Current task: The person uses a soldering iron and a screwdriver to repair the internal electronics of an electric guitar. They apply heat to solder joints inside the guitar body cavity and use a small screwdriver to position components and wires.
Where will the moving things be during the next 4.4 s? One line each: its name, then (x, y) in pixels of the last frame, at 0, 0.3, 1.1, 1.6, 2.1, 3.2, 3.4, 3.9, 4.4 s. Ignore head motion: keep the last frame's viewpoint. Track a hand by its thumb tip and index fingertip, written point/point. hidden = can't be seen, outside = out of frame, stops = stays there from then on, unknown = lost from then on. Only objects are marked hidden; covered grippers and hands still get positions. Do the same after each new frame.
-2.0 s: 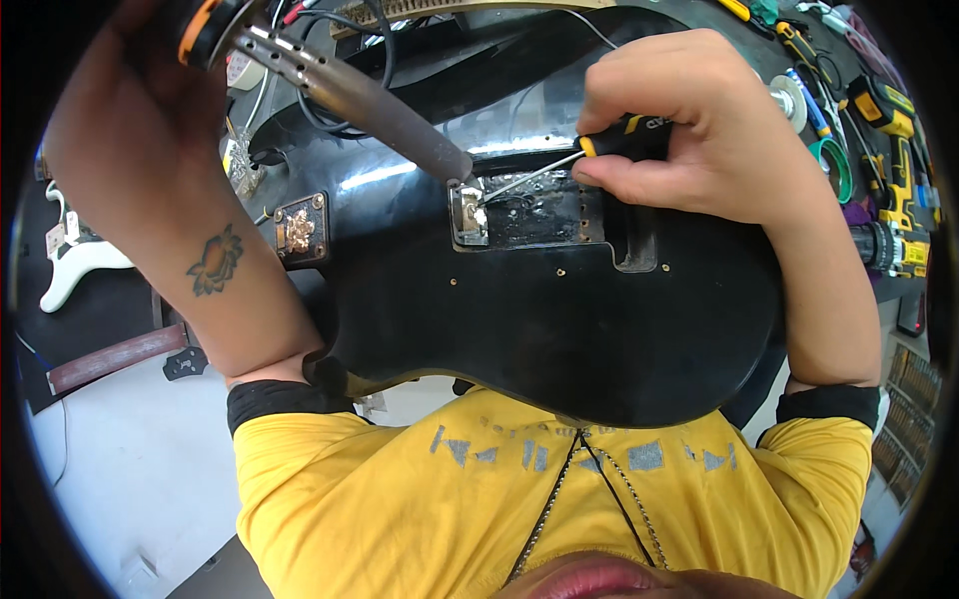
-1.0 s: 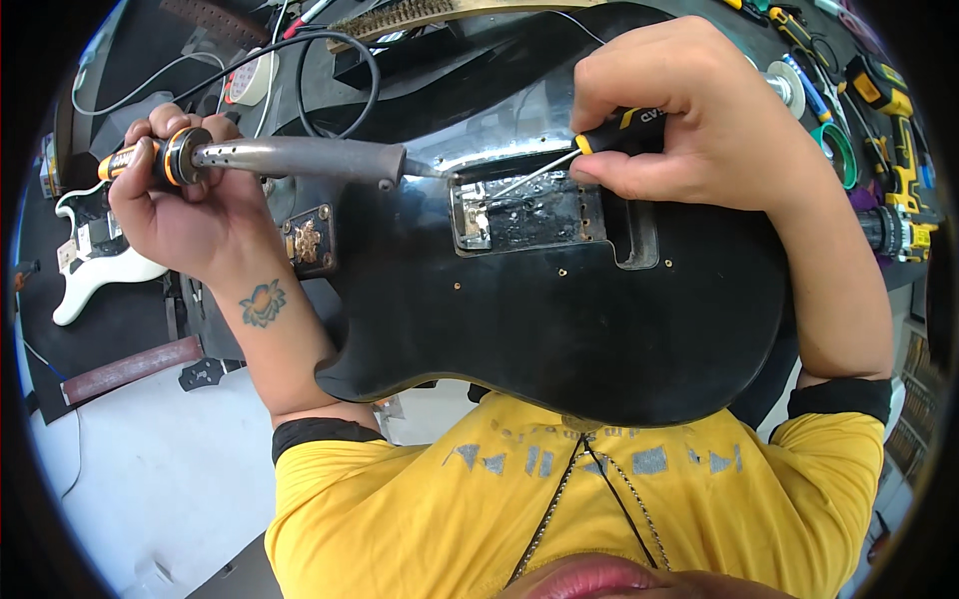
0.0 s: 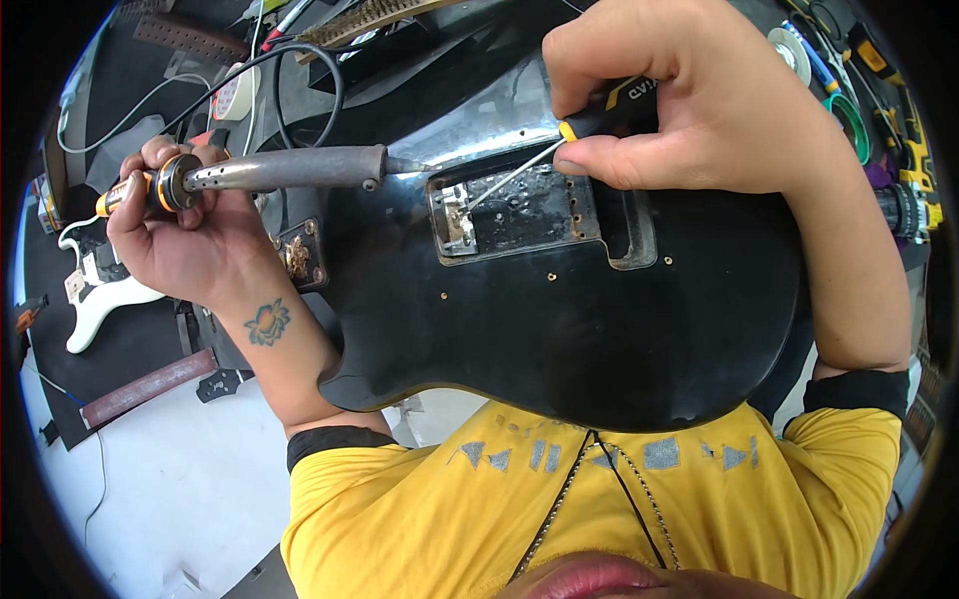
soldering iron with orange and black handle: (240, 174) (245, 170) (235, 127) (312, 133) (286, 136) (271, 128) (272, 128) (268, 129) (274, 117)
yellow and black screwdriver: (568, 132) (562, 130) (504, 76) (593, 127) (608, 106) (587, 100) (591, 104) (576, 113) (584, 112)
left hand: (127, 190)/(136, 165) (132, 187)/(140, 165) (104, 180)/(122, 153) (103, 165)/(140, 190) (103, 170)/(143, 187) (127, 193)/(149, 147) (128, 195)/(150, 149) (128, 195)/(149, 151) (131, 181)/(156, 138)
right hand: (588, 164)/(604, 115) (578, 157)/(600, 114) (512, 107)/(525, 60) (597, 154)/(617, 114) (608, 135)/(626, 93) (583, 123)/(604, 85) (594, 133)/(612, 89) (579, 137)/(599, 95) (592, 142)/(615, 102)

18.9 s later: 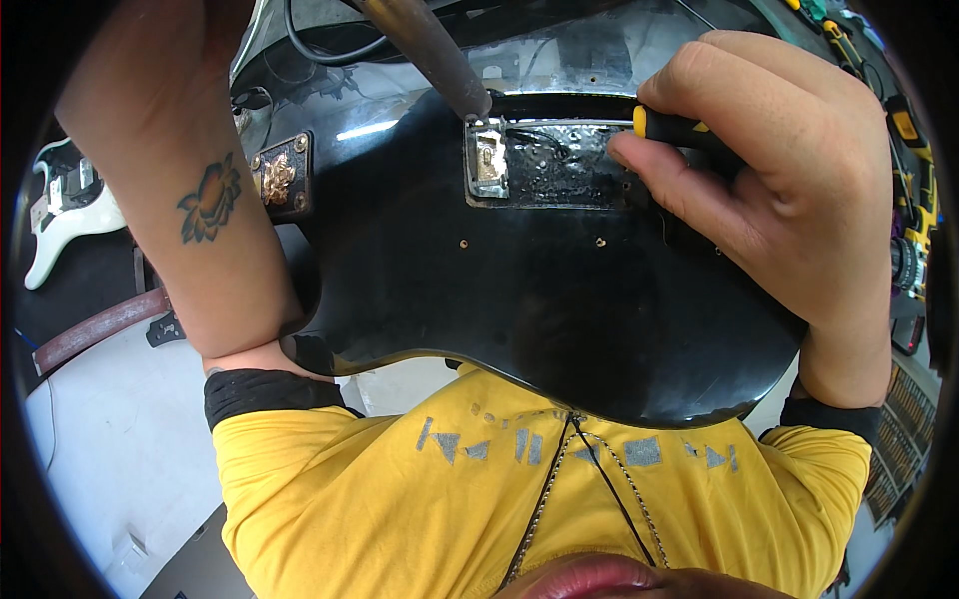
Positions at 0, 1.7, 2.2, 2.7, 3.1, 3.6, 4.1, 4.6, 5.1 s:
soldering iron with orange and black handle: hidden hidden hidden hidden (183, 86) (215, 73) (215, 74) (180, 75) (199, 78)
yellow and black screwdriver: (640, 121) hidden (648, 153) (574, 123) (632, 126) (636, 123) (675, 113) (706, 57) (585, 68)

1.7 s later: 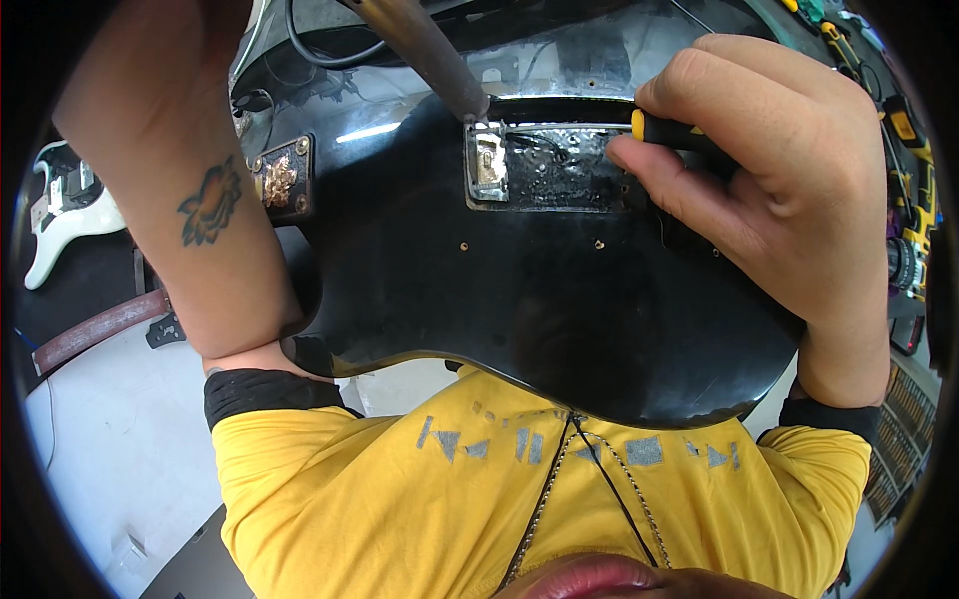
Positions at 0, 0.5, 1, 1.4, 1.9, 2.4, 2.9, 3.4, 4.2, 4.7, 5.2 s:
soldering iron with orange and black handle: hidden hidden hidden (183, 87) (216, 75) (216, 75) (181, 76) (200, 79) (238, 73) (244, 78) (247, 82)
yellow and black screwdriver: hidden (649, 155) (574, 125) (632, 128) (636, 126) (676, 115) (707, 59) (586, 71) (584, 68) (584, 76) (587, 76)

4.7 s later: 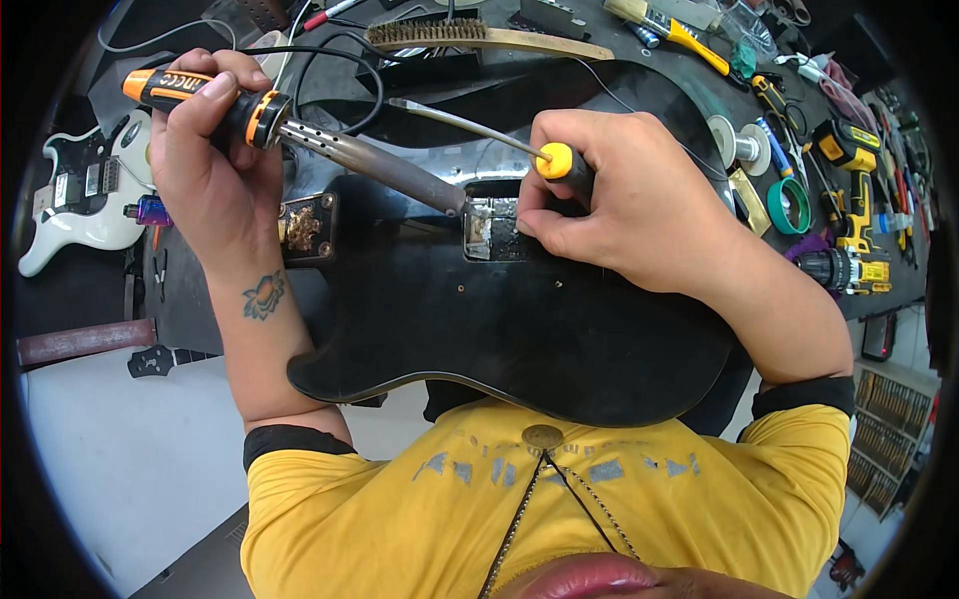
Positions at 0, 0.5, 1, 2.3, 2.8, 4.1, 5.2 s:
soldering iron with orange and black handle: (304, 135) (308, 139) (309, 141) (298, 130) (298, 141) (225, 138) (145, 3)
yellow and black screwdriver: (551, 160) (554, 160) (554, 162) (576, 147) (610, 97) (604, 99) (711, 22)
left hand: (213, 83)/(218, 52) (221, 81)/(219, 55) (223, 78)/(218, 56) (203, 88)/(201, 66) (205, 99)/(205, 67) (125, 143)/(129, 122) unknown
right hand: (549, 205)/(552, 179) (545, 206)/(560, 179) (551, 202)/(554, 179) (550, 206)/(575, 178) (558, 150)/(605, 144) (555, 127)/(580, 119) (715, 35)/(690, 24)

